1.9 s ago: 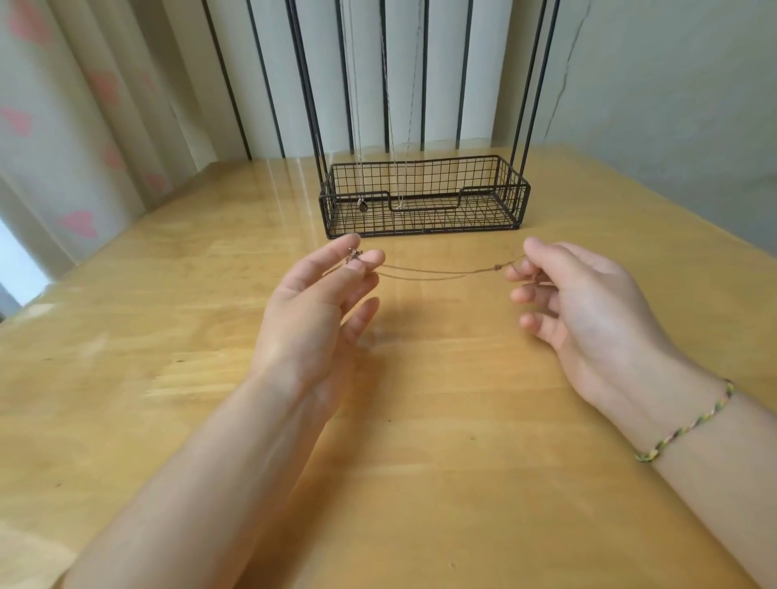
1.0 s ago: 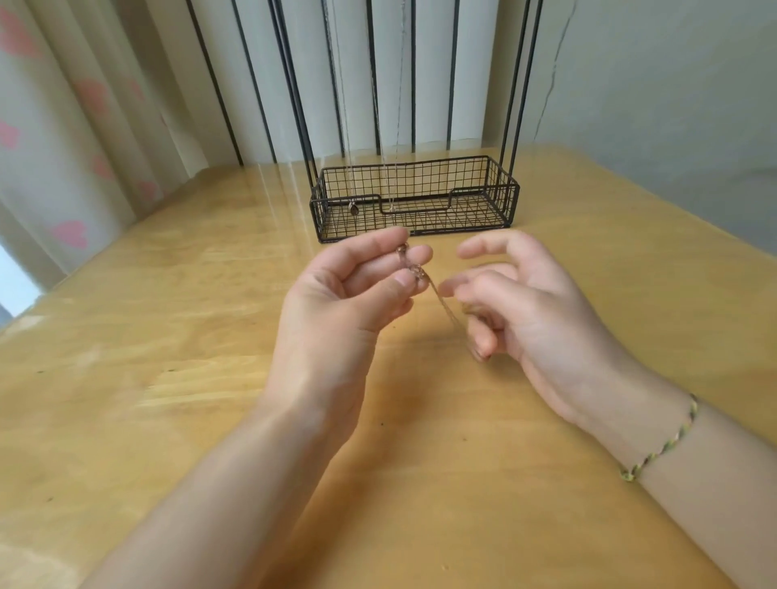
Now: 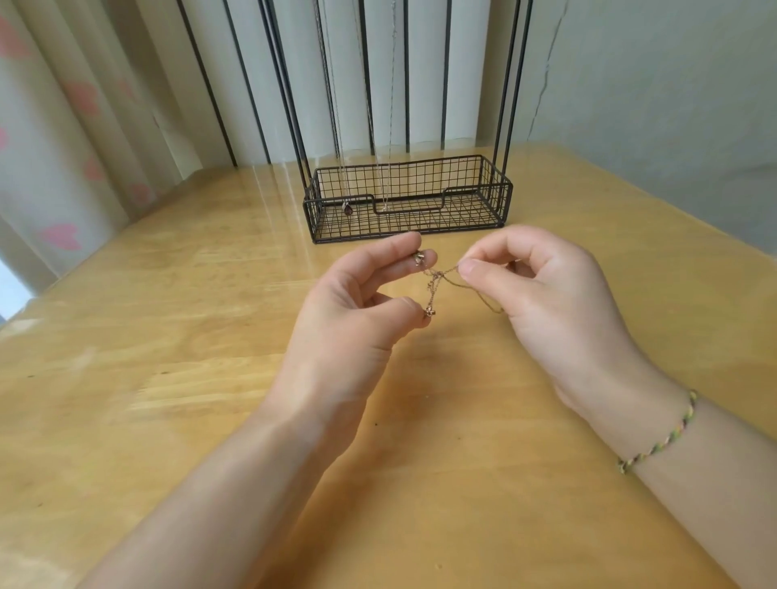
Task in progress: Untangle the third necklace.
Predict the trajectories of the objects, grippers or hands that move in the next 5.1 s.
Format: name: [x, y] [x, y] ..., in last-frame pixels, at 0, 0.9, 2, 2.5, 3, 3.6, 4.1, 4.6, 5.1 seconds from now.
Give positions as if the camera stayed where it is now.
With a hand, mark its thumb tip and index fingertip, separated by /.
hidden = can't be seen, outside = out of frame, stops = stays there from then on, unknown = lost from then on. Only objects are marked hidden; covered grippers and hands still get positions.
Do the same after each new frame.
thin gold chain necklace: [439, 279] [457, 313] [440, 307] [421, 295] [417, 283] [412, 322] [406, 298] [427, 278] [437, 287]
left hand: [428, 320]/[431, 238] [448, 337]/[466, 291] [413, 281]/[425, 285] [402, 279]/[412, 291] [369, 261]/[386, 273] [364, 258]/[379, 267] [391, 245]/[406, 254] [384, 258]/[396, 269] [442, 294]/[445, 296]
right hand: [457, 265]/[457, 274] [447, 266]/[444, 271] [439, 288]/[422, 295] [441, 275]/[417, 277] [442, 278]/[425, 281] [439, 313]/[439, 310] [395, 312]/[393, 305] [432, 272]/[431, 275] [437, 270]/[430, 272]

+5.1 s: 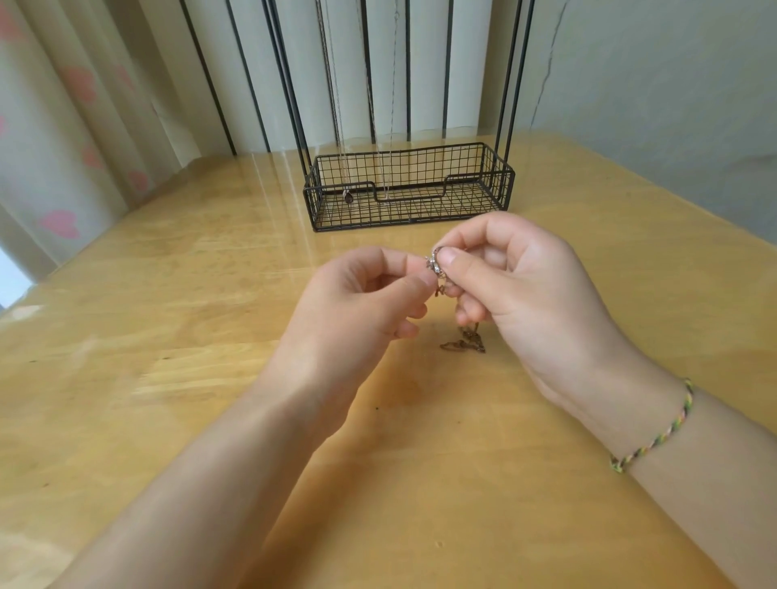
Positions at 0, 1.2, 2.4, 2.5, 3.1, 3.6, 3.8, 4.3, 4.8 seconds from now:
thin gold chain necklace: [438, 272] [450, 267] [436, 279] [435, 279] [449, 278] [451, 276] [437, 277] [413, 284] [414, 288]
left hand: [443, 279]/[446, 280] [436, 288]/[443, 273] [397, 253]/[398, 246] [403, 258]/[397, 248] [442, 292]/[442, 295] [420, 272]/[422, 275] [409, 267]/[409, 266] [390, 259]/[395, 256] [387, 249]/[394, 246]
right hand: [438, 255]/[432, 257] [454, 246]/[455, 240] [428, 269]/[419, 263] [428, 267]/[418, 261] [441, 248]/[432, 244] [464, 261]/[457, 248] [454, 265]/[442, 245] [429, 274]/[424, 258] [423, 277]/[407, 272]

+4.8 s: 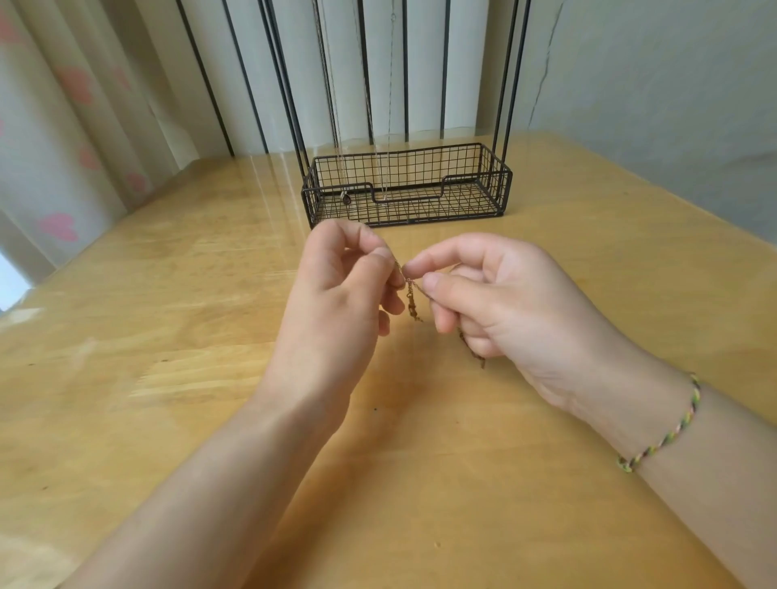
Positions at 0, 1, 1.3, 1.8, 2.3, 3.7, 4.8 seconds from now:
thin gold chain necklace: [412, 289] [433, 270] [440, 277] [446, 281] [448, 302] [427, 296] [429, 313]
left hand: [385, 249]/[391, 247] [396, 252]/[400, 253] [395, 264]/[419, 269] [400, 274]/[429, 277] [439, 271]/[435, 286] [415, 277]/[410, 283] [428, 312]/[421, 322]
right hand: [420, 277]/[405, 273] [438, 257]/[441, 266] [449, 259]/[446, 263] [446, 274]/[444, 270] [440, 274]/[437, 275] [431, 276]/[437, 281] [429, 284]/[432, 288]

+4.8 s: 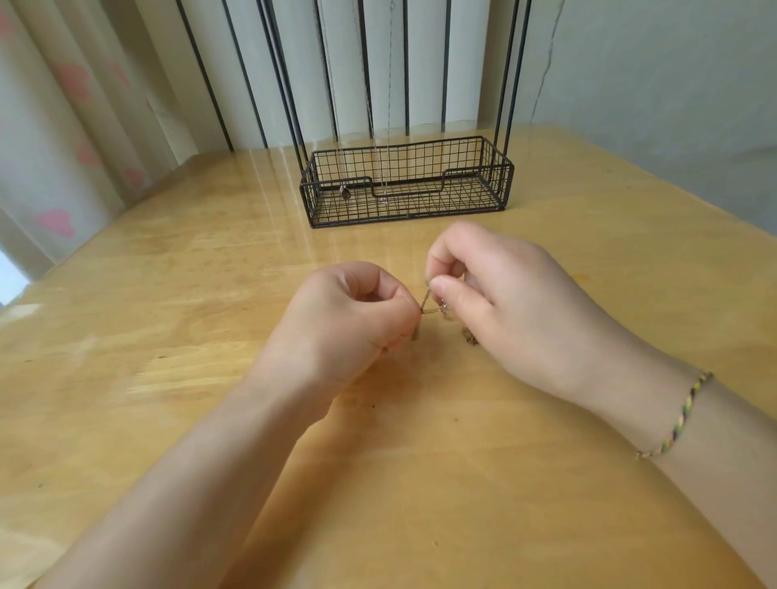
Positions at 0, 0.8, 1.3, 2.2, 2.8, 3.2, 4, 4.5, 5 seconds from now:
thin gold chain necklace: [427, 308] [438, 307] [432, 291] [430, 286] [404, 303] [400, 307] [439, 280] [430, 284] [412, 283]
left hand: [426, 308]/[420, 318] [425, 276]/[428, 279] [416, 281]/[419, 279] [364, 243]/[380, 249] [366, 251]/[379, 253] [385, 254]/[393, 259] [421, 263]/[440, 257] [411, 267]/[425, 281] [404, 242]/[405, 240]
right hand: [428, 279]/[430, 283] [421, 273]/[427, 281] [431, 272]/[437, 279] [451, 297]/[455, 295] [426, 319]/[409, 293] [402, 282]/[400, 299] [439, 265]/[455, 274] [435, 252]/[441, 272] [422, 259]/[430, 282]

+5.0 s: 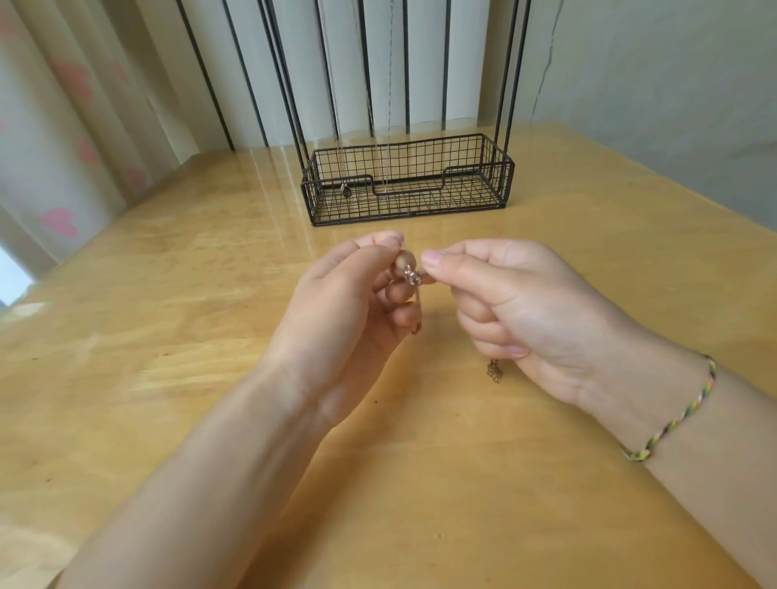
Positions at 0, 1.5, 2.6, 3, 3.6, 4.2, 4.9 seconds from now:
thin gold chain necklace: [414, 279] [432, 280] [412, 302] [404, 285] [409, 279] [390, 266] [422, 247]
left hand: [406, 240]/[407, 237] [432, 285]/[429, 280] [398, 263]/[408, 263] [374, 244]/[383, 246] [396, 257]/[393, 213] [375, 273]/[383, 192] [347, 272]/[357, 263]
right hand: [423, 256]/[432, 278] [425, 258]/[443, 278] [418, 291]/[423, 290] [419, 283]/[427, 292] [412, 280]/[414, 291] [428, 277]/[425, 282] [505, 222]/[499, 226]

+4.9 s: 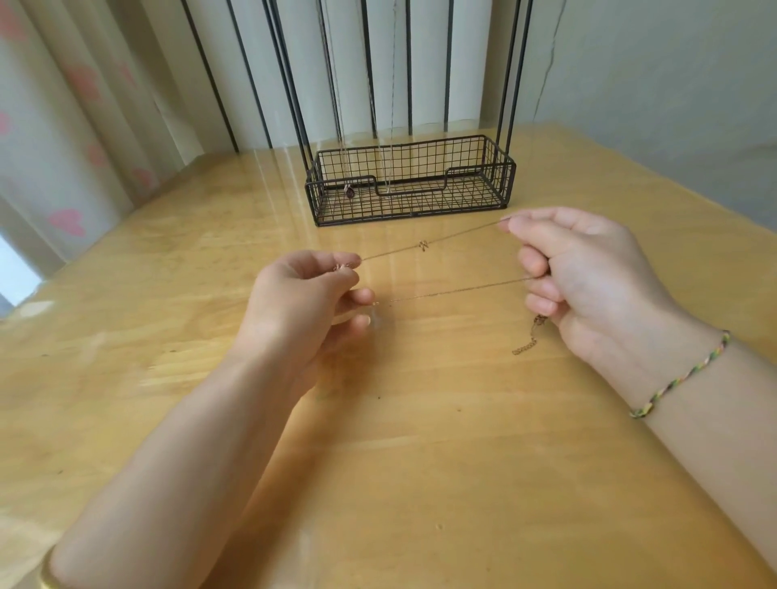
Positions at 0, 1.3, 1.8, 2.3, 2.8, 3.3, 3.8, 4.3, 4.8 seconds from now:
thin gold chain necklace: [424, 247] [408, 276] [409, 262] [416, 256] [408, 255] [411, 251] [431, 271] [428, 251] [427, 277]
left hand: [350, 271]/[360, 262] [378, 242]/[398, 259] [361, 236]/[381, 249] [359, 232]/[378, 248] [360, 234]/[371, 242] [356, 230]/[370, 240] [413, 246]/[431, 265] [401, 235]/[422, 250] [430, 249]/[441, 241]
right hand: [506, 222]/[499, 225] [434, 303]/[416, 290] [452, 282]/[431, 269] [478, 272]/[449, 260] [456, 270]/[429, 280] [446, 273]/[431, 269] [439, 274]/[414, 267] [430, 259]/[429, 261] [428, 263]/[433, 269]

